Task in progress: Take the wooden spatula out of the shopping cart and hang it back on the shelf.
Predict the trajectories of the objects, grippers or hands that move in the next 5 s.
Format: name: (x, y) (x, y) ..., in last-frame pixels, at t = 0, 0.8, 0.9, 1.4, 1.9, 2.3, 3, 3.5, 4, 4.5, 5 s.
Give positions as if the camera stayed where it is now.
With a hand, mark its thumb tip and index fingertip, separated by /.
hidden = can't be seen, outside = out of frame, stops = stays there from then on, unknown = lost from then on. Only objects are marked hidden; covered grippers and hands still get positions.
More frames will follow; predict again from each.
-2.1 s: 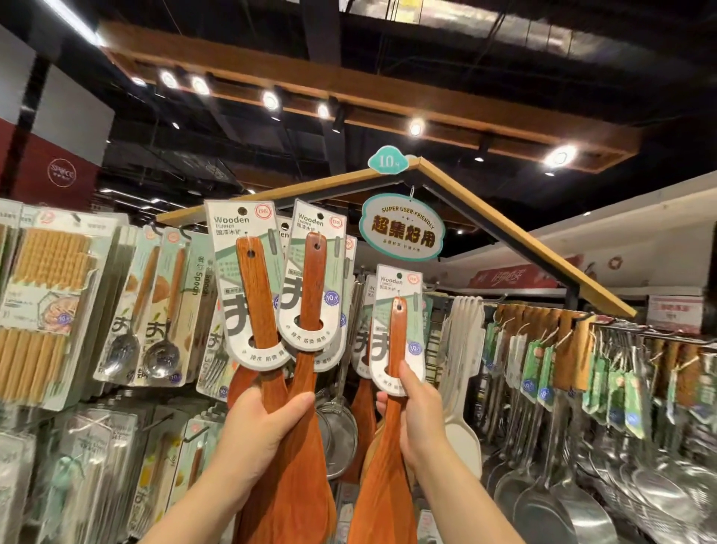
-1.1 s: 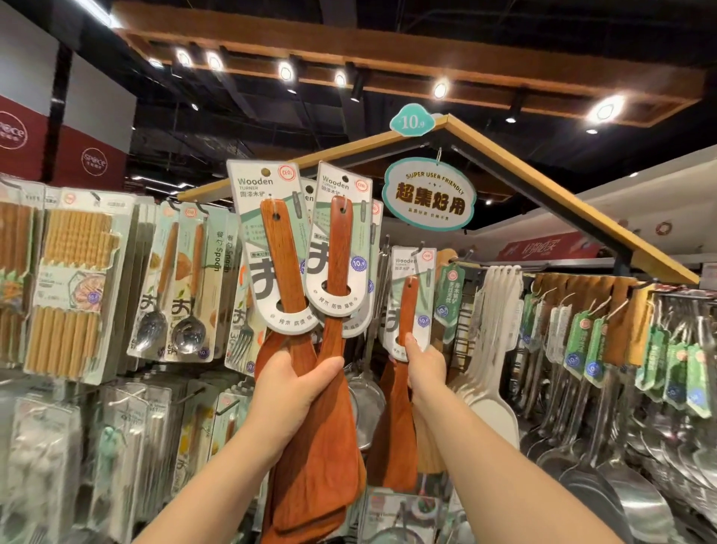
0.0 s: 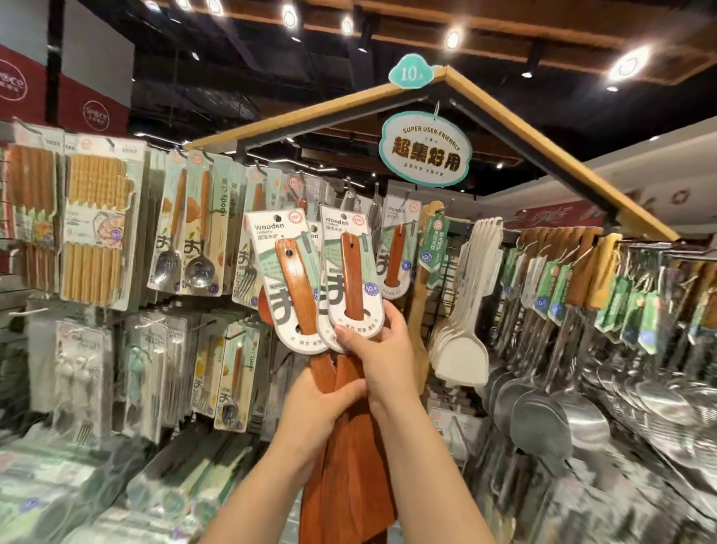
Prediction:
wooden spatula with card label: (355, 365) (399, 390) (402, 384) (412, 329) (406, 337) (404, 334) (404, 323) (396, 323) (391, 301) (388, 291) hidden
wooden spatula with card label: (340, 343) (327, 399) (326, 396) (327, 307) (329, 310) (320, 307) (317, 308) (318, 301) (311, 288) (335, 307) (376, 347)
light wooden spatula with card label: (322, 376) (306, 396) (304, 392) (304, 304) (308, 308) (299, 306) (294, 307) (294, 300) (290, 285) (314, 306) (353, 352)
left hand: (371, 377)/(357, 349) (343, 390)/(338, 394) (342, 384)/(337, 388) (340, 303)/(337, 328) (344, 305)/(338, 326) (333, 305)/(327, 328) (329, 303)/(326, 332) (330, 299)/(324, 317) (328, 285)/(314, 299) (348, 307)/(345, 324) (389, 345)/(387, 351)
right hand: (327, 334)/(368, 302) (376, 355)/(406, 322) (387, 344)/(414, 315) (404, 288)/(442, 255) (400, 299)/(434, 266) (399, 299)/(436, 265) (397, 285)/(431, 251) (392, 289)/(424, 258) (385, 288)/(417, 267) (417, 231)/(433, 224) (385, 234)/(385, 239)

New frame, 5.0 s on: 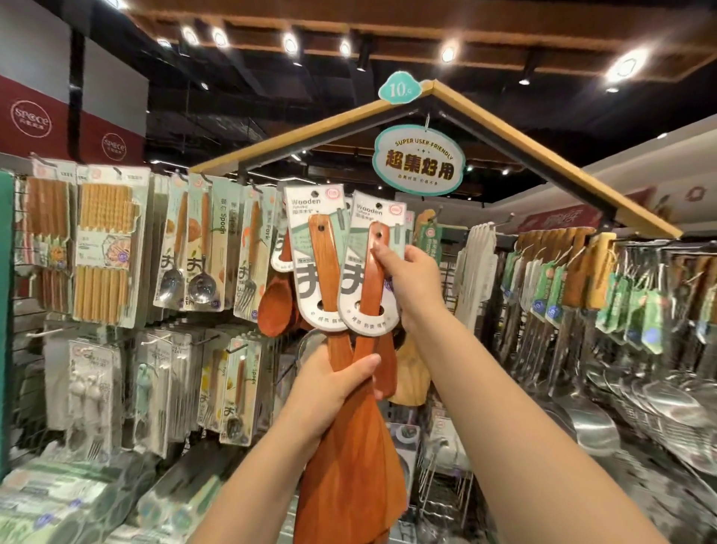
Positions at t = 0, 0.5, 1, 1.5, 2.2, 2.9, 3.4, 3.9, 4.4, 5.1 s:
wooden spatula with card label: (364, 353) (383, 354) (387, 332) (391, 334) (388, 338) (385, 329) (380, 309) (382, 302) (382, 302) hidden
light wooden spatula with card label: (341, 359) (312, 361) (310, 349) (311, 350) (305, 339) (301, 324) (290, 320) (325, 338) (356, 353) (392, 335)
wooden spatula with card label: hidden (334, 361) (331, 338) (333, 338) (327, 330) (325, 314) (311, 311) (320, 328) (332, 348) (305, 336)
left hand: (376, 351)/(374, 357) (326, 348)/(333, 371) (323, 337)/(326, 352) (325, 340)/(328, 356) (318, 328)/(323, 348) (315, 317)/(320, 333) (304, 308)/(305, 328) (335, 326)/(332, 347) (360, 336)/(357, 369) (305, 303)/(320, 342)
right hand: (371, 243)/(371, 248) (394, 247)/(392, 250) (395, 236)/(395, 236) (396, 236)/(399, 235) (396, 242)/(395, 221) (389, 244)/(386, 233) (392, 247)/(408, 250) (313, 243)/(367, 228) (331, 270)/(366, 258) (384, 257)/(427, 223)

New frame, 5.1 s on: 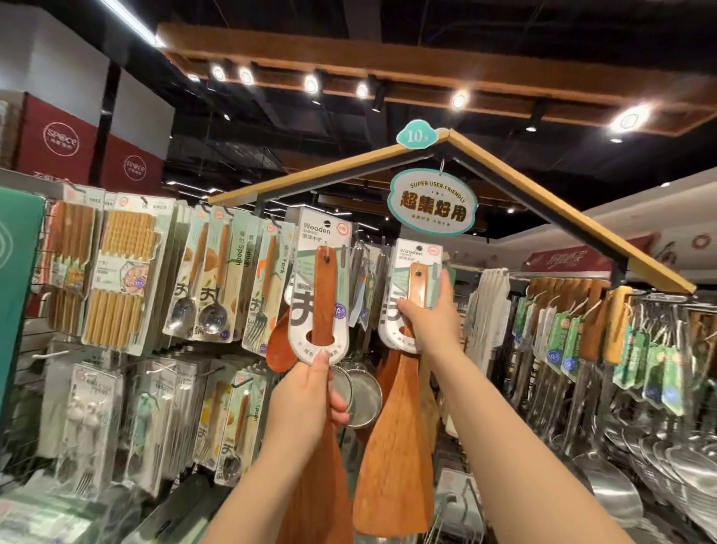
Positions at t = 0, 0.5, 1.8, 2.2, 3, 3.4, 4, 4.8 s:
light wooden spatula with card label: (404, 381) (400, 381) (401, 374) (403, 358) (402, 369) (401, 377) (404, 364) (394, 358)
wooden spatula with card label: (319, 381) (324, 370) (320, 363) (314, 351) (315, 363) (314, 367) (314, 369) (314, 358)
left hand: (321, 347)/(334, 388) (326, 337)/(340, 375) (323, 330)/(334, 367) (315, 328)/(326, 360) (315, 343)/(328, 378) (315, 344)/(327, 376) (315, 348)/(326, 377) (314, 339)/(324, 371)
right hand: (400, 301)/(443, 268) (392, 304)/(417, 265) (394, 283)/(425, 255) (394, 281)/(418, 239) (388, 301)/(415, 260) (389, 312)/(413, 271) (395, 294)/(419, 252) (391, 305)/(416, 256)

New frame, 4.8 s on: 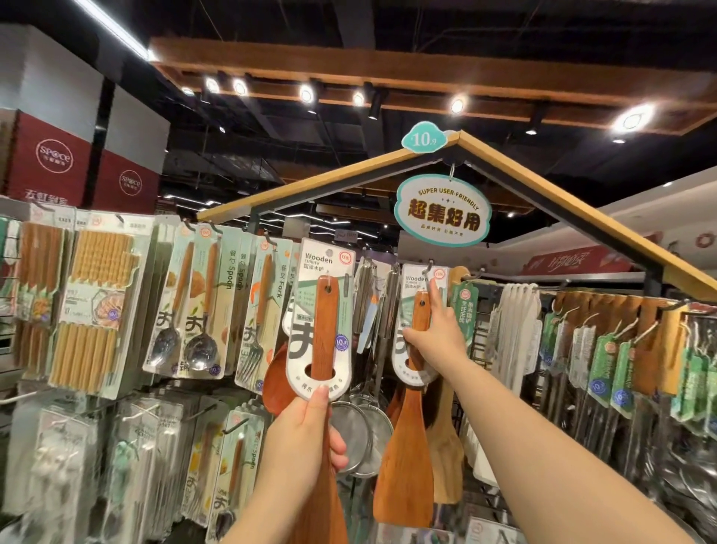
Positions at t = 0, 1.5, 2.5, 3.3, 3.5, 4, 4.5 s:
wooden spatula with card label: (319, 406) (410, 417) (418, 403) (418, 408) (411, 383) (414, 380) (423, 402)
left hand: (319, 383)/(332, 422) (349, 353)/(364, 368) (428, 274)/(437, 246) (398, 325)/(423, 288) (386, 336)/(414, 300) (385, 368)/(411, 334) (397, 389)/(391, 377)
right hand: (406, 330)/(432, 273) (416, 299)/(437, 267) (427, 288)/(450, 261) (424, 306)/(440, 275) (414, 314)/(436, 280) (421, 359)/(445, 322) (429, 395)/(418, 376)

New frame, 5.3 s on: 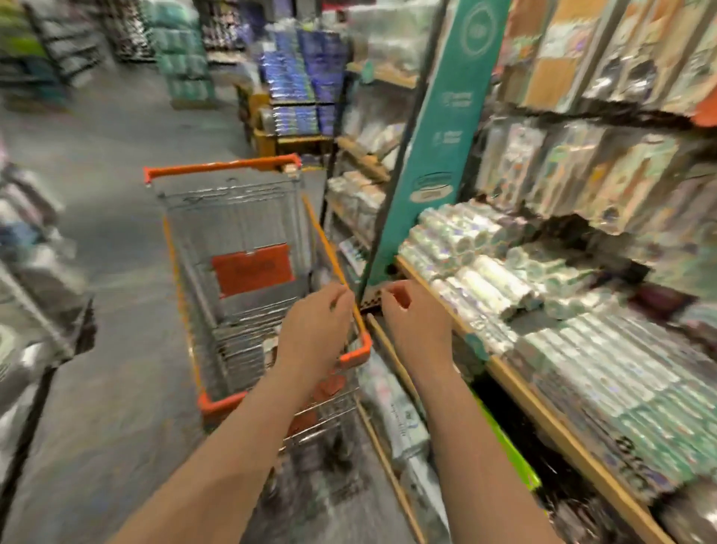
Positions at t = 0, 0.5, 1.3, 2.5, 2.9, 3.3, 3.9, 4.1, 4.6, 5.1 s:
dark wooden spatula with card label: hidden (284, 320) (308, 361) (275, 306) (272, 277) (448, 287) outside outside outside outside
wooden spatula with card label: hidden hidden (291, 370) (262, 311) (333, 305) (445, 296) outside outside outside outside
reddish wooden spatula with card label: hidden (263, 341) (285, 389) (260, 323) (256, 289) (403, 307) outside outside outside outside
left hand: (345, 290)/(350, 298) (252, 298)/(252, 298) (286, 376)/(279, 386) (273, 306)/(268, 319) (275, 285)/(278, 281) (430, 291)/(433, 285) outside outside outside outside
right hand: (387, 290)/(381, 293) (295, 298)/(297, 298) (306, 368)/(319, 368) (266, 317)/(272, 318) (265, 291)/(267, 295) (423, 302)/(428, 296) outside outside outside outside

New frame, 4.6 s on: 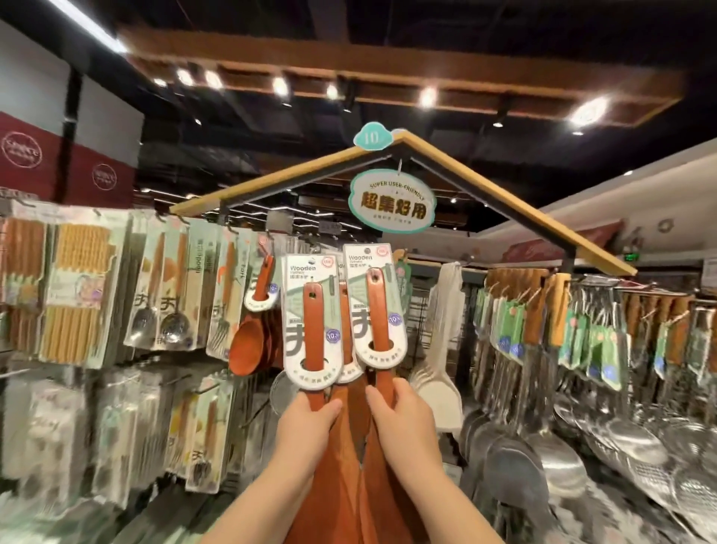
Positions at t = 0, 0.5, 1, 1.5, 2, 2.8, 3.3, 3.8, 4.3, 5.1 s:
dark wooden spatula with card label: (385, 395) (382, 371) (364, 367) (346, 352) (332, 351) (332, 351) (332, 351) (332, 351) hidden hidden
wooden spatula with card label: (348, 395) (320, 391) (314, 392) (308, 401) (328, 393) (351, 381) (362, 376) (363, 365) (354, 348) (348, 347)
reddish wooden spatula with card label: (317, 406) (295, 402) (288, 403) (285, 413) (304, 410) (272, 399) (277, 387) (269, 388) (259, 402) (309, 396)
left hand: (339, 399)/(332, 390) (318, 390)/(312, 389) (310, 390)/(303, 390) (305, 401)/(300, 396) (324, 396)/(319, 390) (285, 381)/(289, 393) (292, 374)/(293, 384) (282, 379)/(285, 388) (273, 398)/(276, 406) (326, 397)/(323, 399)
right hand: (370, 384)/(378, 391) (371, 357)/(375, 368) (359, 362)/(368, 371) (347, 366)/(358, 373) (339, 333)/(334, 344) (373, 319)/(364, 336) (382, 312)/(377, 328) (381, 316)/(376, 330) (379, 327)/(388, 334) (290, 348)/(316, 329)

